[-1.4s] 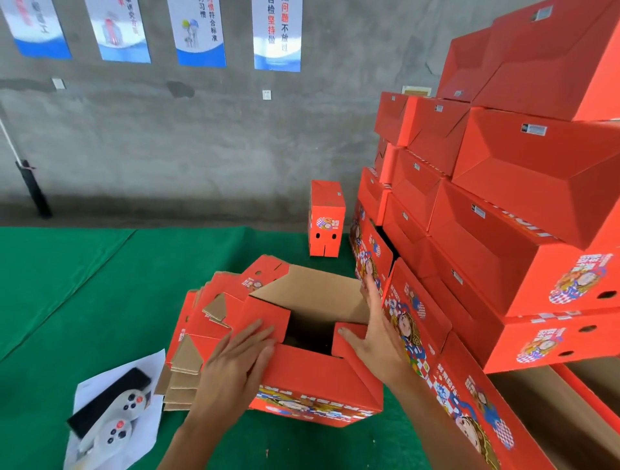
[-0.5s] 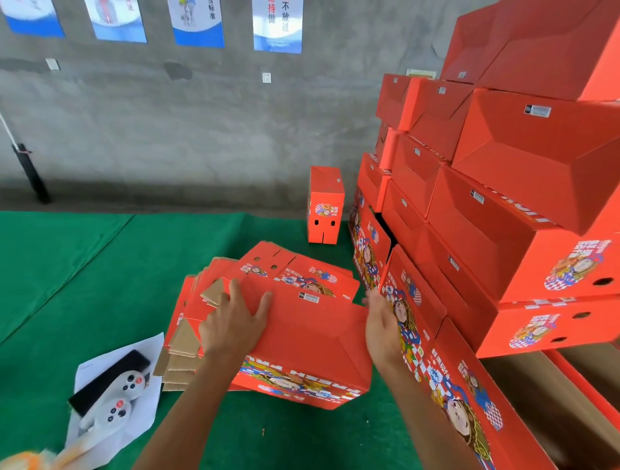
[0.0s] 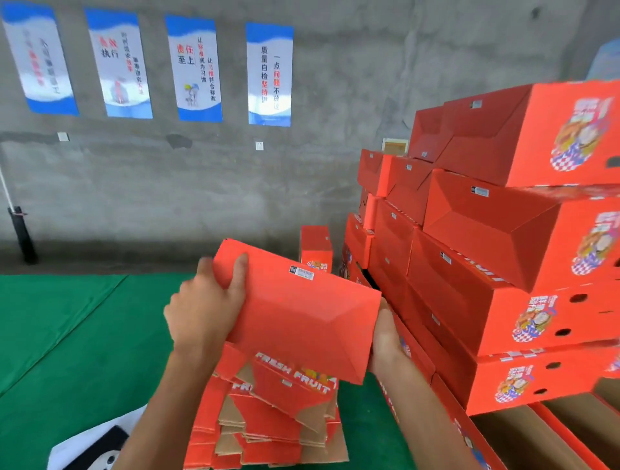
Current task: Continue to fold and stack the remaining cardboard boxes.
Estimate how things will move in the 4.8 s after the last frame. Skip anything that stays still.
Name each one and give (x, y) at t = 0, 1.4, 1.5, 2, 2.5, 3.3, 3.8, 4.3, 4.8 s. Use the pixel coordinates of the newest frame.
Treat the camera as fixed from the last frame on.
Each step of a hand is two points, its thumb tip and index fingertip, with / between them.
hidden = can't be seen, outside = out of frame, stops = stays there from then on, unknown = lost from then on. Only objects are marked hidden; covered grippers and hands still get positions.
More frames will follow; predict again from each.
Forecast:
red cardboard fruit box: (300, 312) outside outside outside outside outside outside hidden hidden
red cardboard fruit box: (293, 383) (293, 383) (293, 383) (293, 383) (293, 383) (293, 383) (293, 383) (279, 359) (283, 349)
left hand: (244, 259)/(213, 275) outside outside outside outside outside (369, 346)/(377, 364) (244, 385)/(225, 355) (232, 376)/(224, 359)

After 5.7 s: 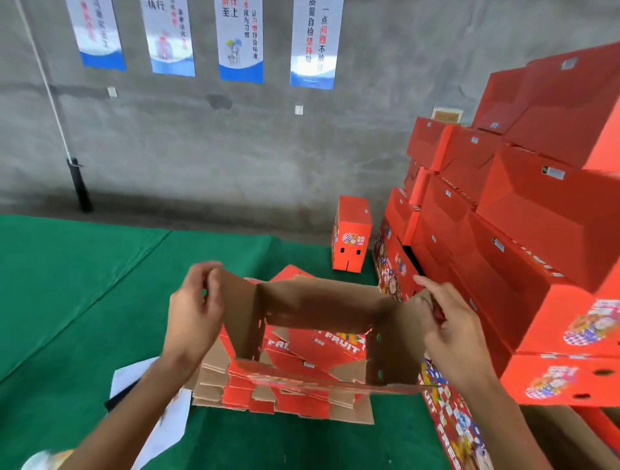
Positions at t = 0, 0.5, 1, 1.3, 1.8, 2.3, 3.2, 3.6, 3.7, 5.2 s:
red cardboard fruit box: (325, 334) (311, 434) (307, 440) (311, 436) (319, 439) (318, 429) (318, 446) (330, 400) (336, 369) outside
left hand: (214, 273)/(221, 268) (198, 364)/(202, 354) (234, 445)/(234, 391) (255, 408)/(250, 373) (284, 399)/(290, 353) (280, 391)/(290, 338) (303, 374)/(270, 356) (303, 316)/(272, 325) (307, 290)/(279, 296) (413, 91)/(389, 97)
right hand: (422, 301)/(413, 277) (407, 369)/(398, 357) (404, 369)/(402, 342) (416, 363)/(395, 353) (365, 372)/(358, 370) (340, 387)/(351, 376) (400, 390)/(385, 437) (421, 389)/(387, 425) (431, 364)/(395, 390) outside

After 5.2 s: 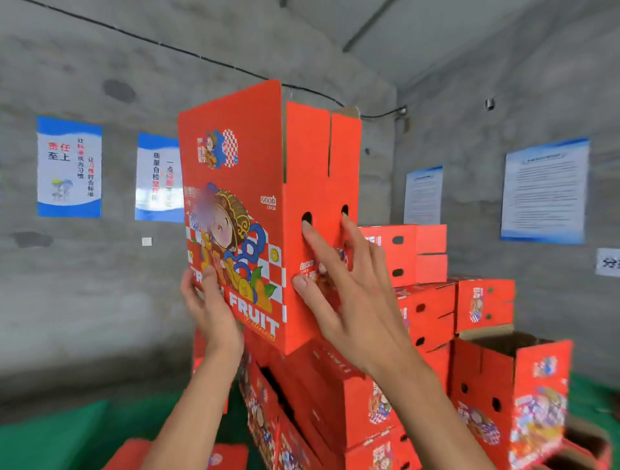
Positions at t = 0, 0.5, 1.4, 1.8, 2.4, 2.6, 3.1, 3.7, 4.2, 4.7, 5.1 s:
red cardboard fruit box: (271, 213) (435, 145) (569, 184) (500, 207) (452, 209) (478, 232) hidden hidden hidden hidden hidden
red cardboard fruit box: (184, 457) (184, 457) (184, 457) (184, 457) (184, 457) (184, 457) (184, 457) (184, 457) outside (117, 456) outside
left hand: (209, 268)/(199, 266) (347, 210)/(344, 208) (550, 182)/(521, 171) (517, 199)/(502, 186) (501, 220)/(484, 201) (487, 201)/(481, 193) (244, 363)/(255, 358) outside outside outside outside
right hand: (302, 277)/(311, 224) (446, 226)/(467, 164) (558, 220)/(568, 198) (509, 228)/(501, 216) (468, 231)/(463, 229) (489, 198)/(480, 194) (256, 367)/(252, 358) outside outside (226, 452)/(238, 429) (244, 426)/(240, 400)

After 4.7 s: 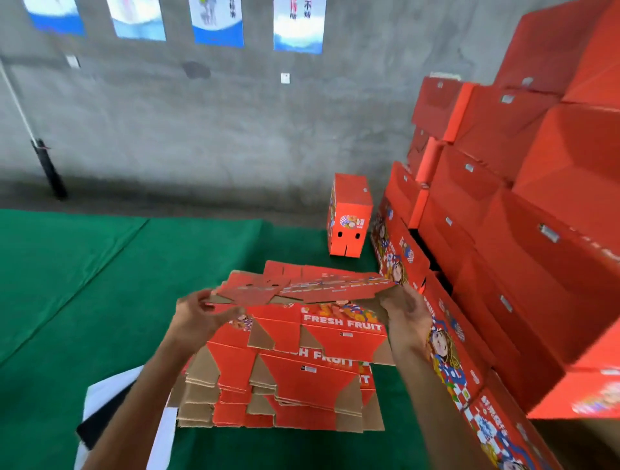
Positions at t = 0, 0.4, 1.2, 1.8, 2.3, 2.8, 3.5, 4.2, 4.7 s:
red cardboard fruit box: (305, 289) (289, 309) (304, 437) (352, 439) (351, 447) (354, 455) (353, 454) (346, 455) (348, 442)
left hand: (244, 312)/(227, 301) (208, 290)/(180, 310) outside/(278, 442) outside outside/(326, 448) outside/(328, 389) (320, 430)/(317, 384) (346, 429)/(316, 368) (331, 383)/(284, 365)
right hand: (382, 301)/(396, 285) (424, 292)/(422, 262) (469, 385)/(447, 376) (404, 380)/(455, 389) (479, 381)/(457, 370) (450, 396)/(436, 374) (409, 440)/(403, 373) (387, 424)/(393, 380) (447, 398)/(438, 448)

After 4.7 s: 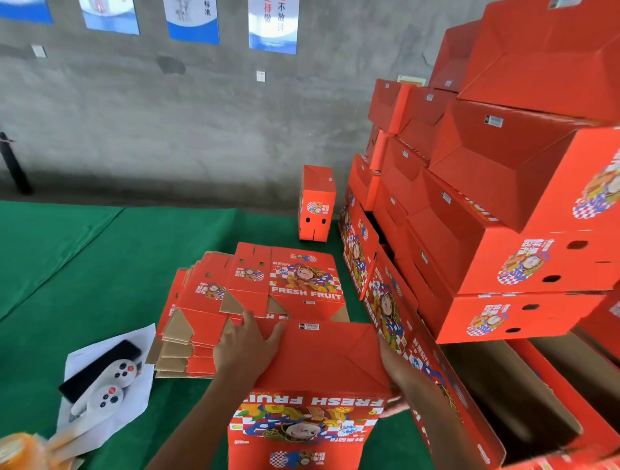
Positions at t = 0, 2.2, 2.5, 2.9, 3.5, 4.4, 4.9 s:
red cardboard fruit box: (308, 388) hidden outside outside outside (484, 299) (484, 299)
left hand: (284, 320)/(248, 312) outside outside (591, 294)/(576, 293) (535, 303)/(546, 259) (321, 237)/(319, 209) (232, 321)/(221, 301)

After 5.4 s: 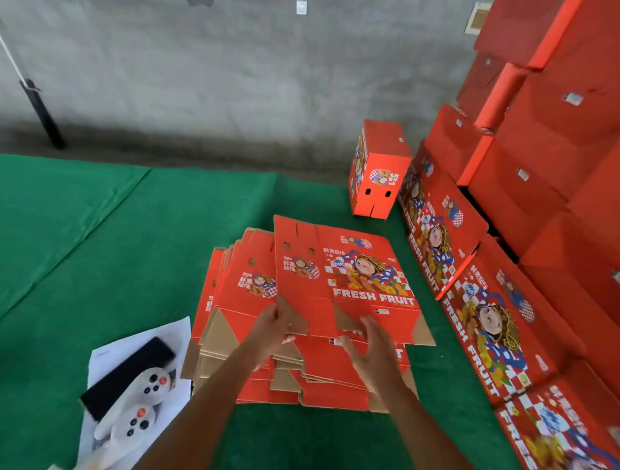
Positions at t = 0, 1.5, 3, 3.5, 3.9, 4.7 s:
red cardboard fruit box: (347, 279) outside outside outside outside outside
left hand: (289, 314)/(292, 315) outside/(346, 452) (396, 443)/(380, 384) (362, 410)/(369, 357) (349, 391)/(390, 356) (365, 364)/(297, 331)
right hand: (342, 333)/(362, 313) (525, 332)/(513, 346) (492, 379)/(502, 343) (498, 453)/(521, 368) outside/(471, 412) (528, 455)/outside

